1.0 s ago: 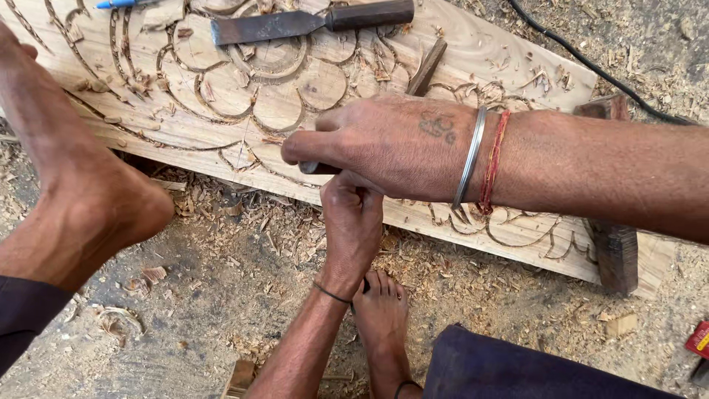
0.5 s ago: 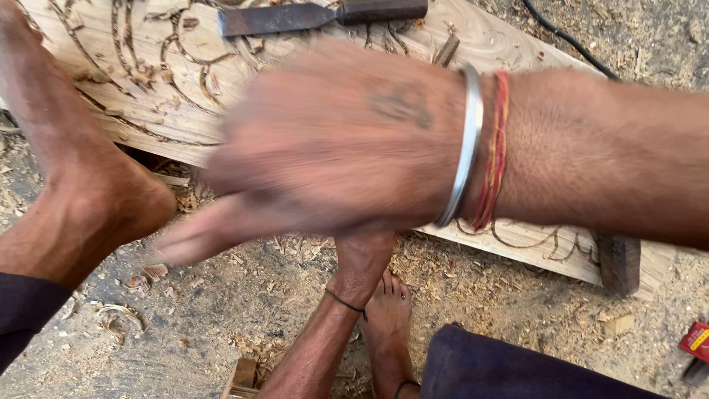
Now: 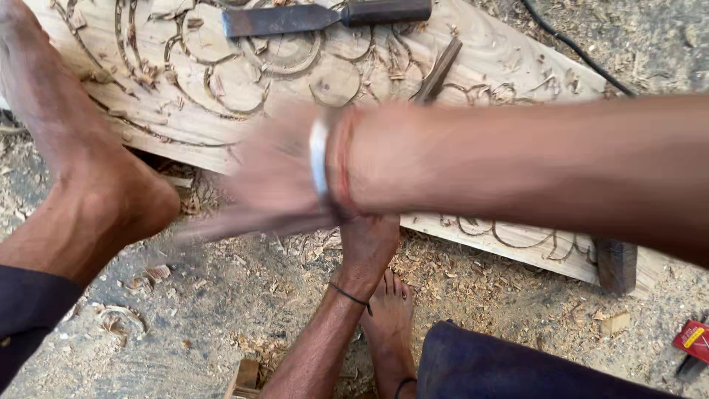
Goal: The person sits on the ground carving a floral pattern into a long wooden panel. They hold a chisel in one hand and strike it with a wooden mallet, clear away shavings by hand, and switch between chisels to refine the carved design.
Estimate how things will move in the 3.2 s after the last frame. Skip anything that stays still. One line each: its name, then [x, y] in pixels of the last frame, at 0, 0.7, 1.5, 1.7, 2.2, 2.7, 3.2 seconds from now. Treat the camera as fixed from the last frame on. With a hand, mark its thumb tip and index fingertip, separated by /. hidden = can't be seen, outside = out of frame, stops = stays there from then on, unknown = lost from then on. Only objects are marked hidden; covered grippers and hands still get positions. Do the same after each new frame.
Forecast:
narrow carving chisel with dark handle: hidden [397, 153] [401, 152] [407, 158] [394, 148] [381, 139] hidden
left hand: [392, 210]/[393, 206] [418, 159]/[415, 154] [422, 157]/[419, 158] [432, 163]/[433, 169] [382, 171]/[382, 170] [412, 150]/[413, 149] [389, 127]/[399, 124]
right hand: [224, 232]/[315, 193] [224, 184]/[305, 146] [223, 152]/[312, 130] [228, 162]/[310, 134] [350, 276]/[361, 266] [274, 164]/[324, 137] [326, 114]/[344, 83]

